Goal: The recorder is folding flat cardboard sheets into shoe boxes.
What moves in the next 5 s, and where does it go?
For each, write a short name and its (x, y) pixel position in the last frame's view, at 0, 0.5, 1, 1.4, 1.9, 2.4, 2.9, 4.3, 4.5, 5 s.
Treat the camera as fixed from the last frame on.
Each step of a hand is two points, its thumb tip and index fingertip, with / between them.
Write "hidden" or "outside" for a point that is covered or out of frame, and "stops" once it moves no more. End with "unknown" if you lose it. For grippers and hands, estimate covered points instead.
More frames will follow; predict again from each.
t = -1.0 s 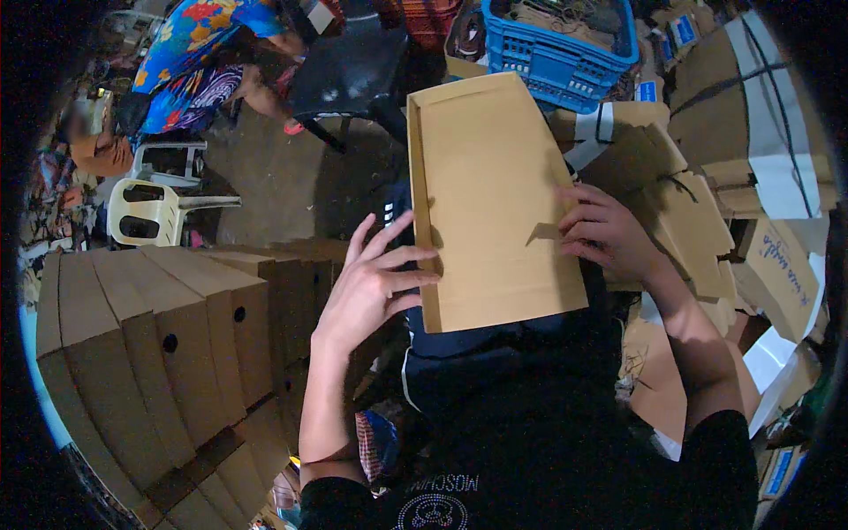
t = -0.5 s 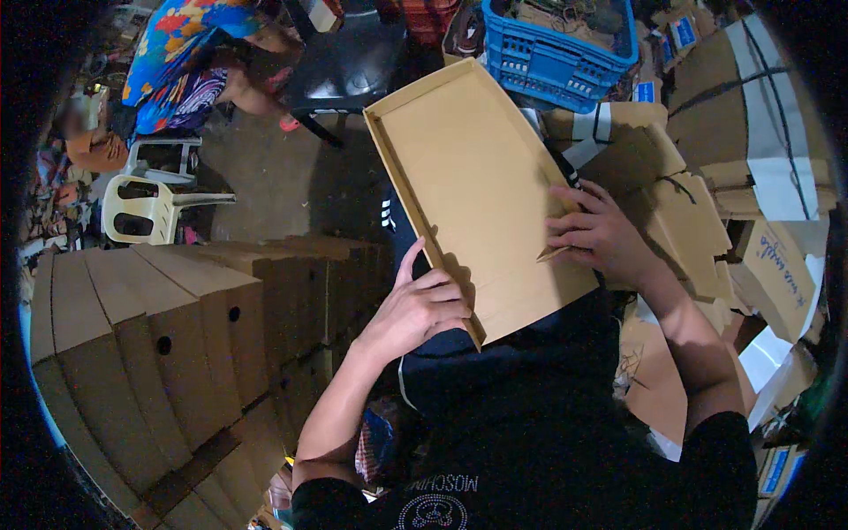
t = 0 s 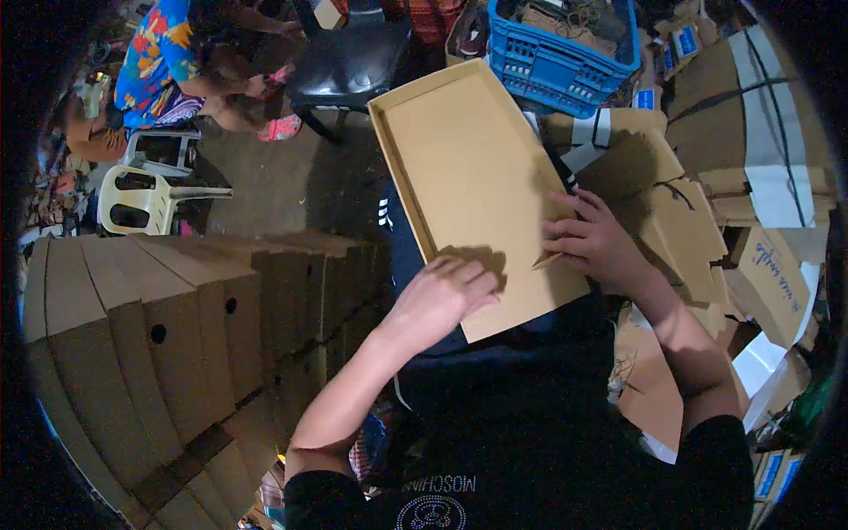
brown cardboard shoe box lid: (474, 189) (477, 179) (475, 173) (479, 166) (472, 157) stops
left hand: (489, 304)/(482, 291) (462, 267)/(457, 258) (478, 330)/(464, 257) (465, 286)/(466, 253) (464, 247)/(450, 246) (475, 269)/(471, 243) (465, 267)/(469, 242) (434, 268)/(441, 251) stops
right hand: (556, 259)/(551, 246) (554, 253)/(539, 240) (546, 307)/(535, 252) (545, 273)/(537, 246) (534, 236)/(539, 219) (529, 258)/(527, 232) (510, 263)/(502, 213) (526, 256)/(522, 237) (525, 258)/(518, 239) (526, 251)/(512, 227)

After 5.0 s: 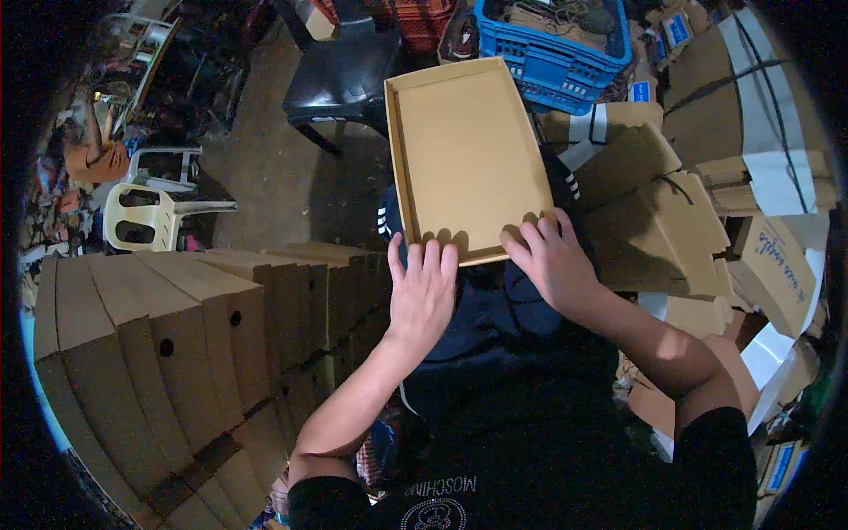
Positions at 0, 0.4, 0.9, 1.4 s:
left hand: (437, 272)/(443, 255) (441, 273)/(420, 232) (416, 275)/(411, 271) (446, 275)/(428, 248)

